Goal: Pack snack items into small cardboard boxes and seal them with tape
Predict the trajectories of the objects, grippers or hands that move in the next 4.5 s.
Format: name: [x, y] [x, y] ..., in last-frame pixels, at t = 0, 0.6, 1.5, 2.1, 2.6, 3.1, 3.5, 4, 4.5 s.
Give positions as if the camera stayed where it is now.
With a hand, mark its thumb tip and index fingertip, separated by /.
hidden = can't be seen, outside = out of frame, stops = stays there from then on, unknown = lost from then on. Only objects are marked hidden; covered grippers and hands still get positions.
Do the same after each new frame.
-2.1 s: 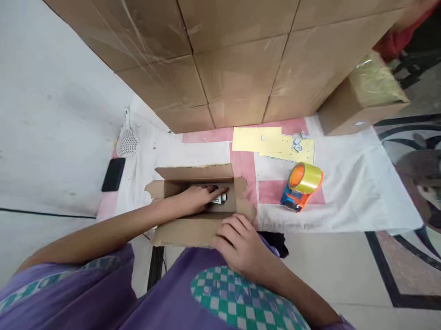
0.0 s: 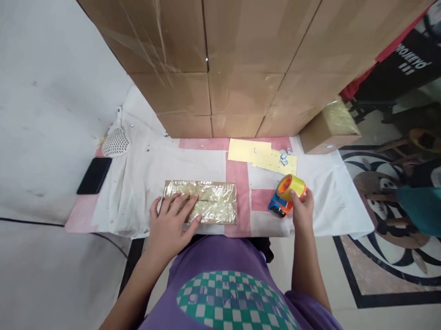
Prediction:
orange and blue tape dispenser: [287, 195] [285, 204] [311, 219] [312, 218] [298, 235] [292, 210] [288, 196] [290, 196] [300, 199]
strip of clear tape: hidden hidden [288, 251] [279, 252] [275, 274] [253, 254] [233, 255] [242, 252] [240, 251]
left hand: [196, 216]/[198, 197] [215, 219]/[219, 206] [286, 269]/[274, 278] [277, 265]/[265, 278] [277, 271]/[274, 285] [254, 248]/[255, 253] [233, 243]/[233, 251] [242, 245]/[239, 254] [242, 243]/[240, 253]
right hand: [291, 190]/[296, 185] [285, 204]/[282, 198] [334, 236]/[301, 217] [332, 230]/[305, 223] [339, 231]/[315, 235] unknown

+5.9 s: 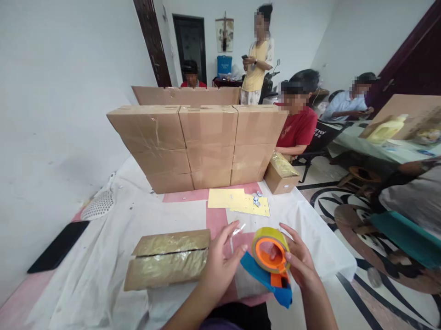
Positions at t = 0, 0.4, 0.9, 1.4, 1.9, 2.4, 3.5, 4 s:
orange and blue tape dispenser: [269, 262] [266, 236] [264, 227] stops
strip of clear tape: [238, 231] [213, 243] [175, 258] [165, 291] [149, 275] [115, 286] [133, 260] [125, 261]
left hand: [244, 244]/[238, 224] [210, 246]/[210, 232] [172, 259]/[170, 246] [155, 298]/[162, 285] [148, 288]/[149, 274] [112, 293]/[119, 300] [130, 273]/[133, 288] [119, 274]/[120, 292]
right hand: [285, 249]/[280, 224] [264, 225]/[268, 214] [205, 275]/[183, 268] unknown

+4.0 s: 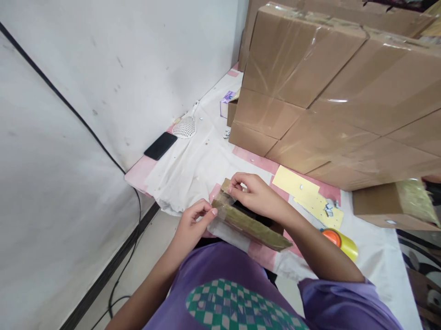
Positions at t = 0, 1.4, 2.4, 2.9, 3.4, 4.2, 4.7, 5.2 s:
small cardboard box with taped flaps: [251, 218] [250, 216] [250, 215] [250, 215] [251, 216] [255, 224] [274, 234] [301, 249]
strip of clear tape: [223, 202] [223, 189] [224, 186] hidden hidden hidden hidden hidden
small white label sticker: hidden hidden hidden hidden hidden hidden [345, 209] [366, 221]
left hand: [216, 209]/[212, 220] [220, 195]/[217, 204] [220, 196]/[212, 204] [220, 195]/[209, 204] [223, 195]/[213, 200] [229, 213]/[212, 213] unknown
right hand: [230, 189]/[231, 195] [230, 177]/[232, 182] [230, 177]/[230, 181] [248, 176]/[255, 174] [259, 261]/[283, 214] [339, 232]/[347, 214] [346, 209]/[341, 210] [370, 220]/[360, 223]

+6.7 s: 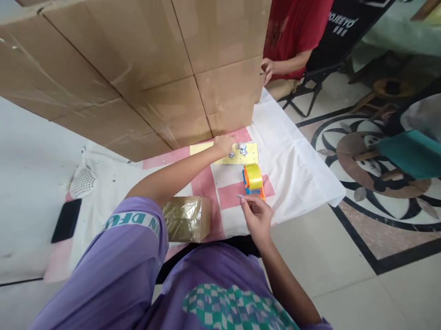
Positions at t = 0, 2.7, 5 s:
small cardboard box with taped flaps: [185, 219] [165, 203] [261, 108]
small white label sticker: [241, 197] hidden [262, 122]
left hand: [233, 149]/[233, 143] [149, 179]/[145, 170] outside/[21, 213]
right hand: [241, 199]/[239, 200] [196, 240]/[200, 207] [196, 180]/[187, 167]

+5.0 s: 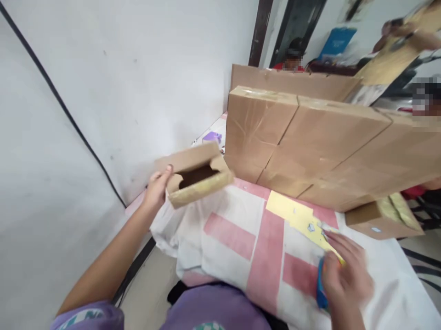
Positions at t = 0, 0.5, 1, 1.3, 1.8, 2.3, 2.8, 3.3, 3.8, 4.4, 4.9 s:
small cardboard box with ragged flaps: [196, 177] [236, 232] [236, 245] [236, 243] [233, 255] [232, 258] [238, 249] [242, 244] [241, 242] [243, 240] [241, 227]
left hand: [172, 166]/[176, 172] [219, 229]/[213, 196] [208, 217]/[207, 219] [197, 230]/[202, 219] [193, 259]/[196, 266] [196, 248]/[206, 229] [194, 237]/[211, 227] [204, 241]/[214, 231] [210, 225]/[221, 213] [223, 207]/[225, 207] [218, 144]/[211, 138]
right hand: [324, 254]/[323, 238] [245, 254]/[262, 252] [277, 277]/[272, 260] [272, 277]/[274, 258] [264, 282]/[249, 258] [273, 292]/[273, 284] [273, 299]/[262, 271] [277, 258]/[274, 239] [277, 255]/[278, 232] [272, 246]/[275, 226] [271, 236]/[276, 218]

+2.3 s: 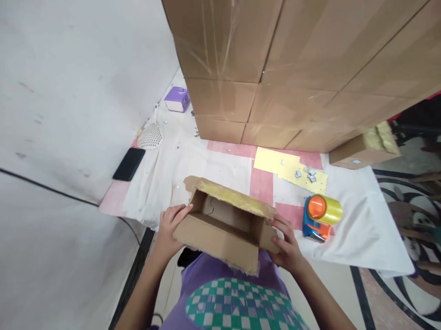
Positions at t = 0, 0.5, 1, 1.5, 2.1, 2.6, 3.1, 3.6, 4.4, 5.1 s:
small cardboard box with ragged flaps: [226, 225] [230, 216] [234, 211] [233, 209] [234, 206] [231, 192] [230, 193] [228, 189] [229, 191] [230, 187]
purple soft packet: [177, 99] [177, 99] [177, 99] [177, 99] [177, 99] [174, 93] [157, 97] [189, 165] [225, 191] [231, 185]
left hand: [189, 225]/[193, 205] [182, 217]/[197, 203] [194, 218]/[202, 206] [196, 201]/[205, 186] [206, 179]/[209, 178] [185, 103]/[174, 96] [144, 96]/[160, 101] [198, 189]/[183, 159] [223, 190]/[222, 194] [222, 182]/[221, 181]
right hand: [268, 241]/[268, 239] [268, 250]/[256, 232] [270, 213]/[265, 198] [270, 211]/[268, 191] [264, 203]/[265, 183] [262, 194]/[265, 175] [259, 194]/[263, 176] [258, 193]/[260, 173] stops

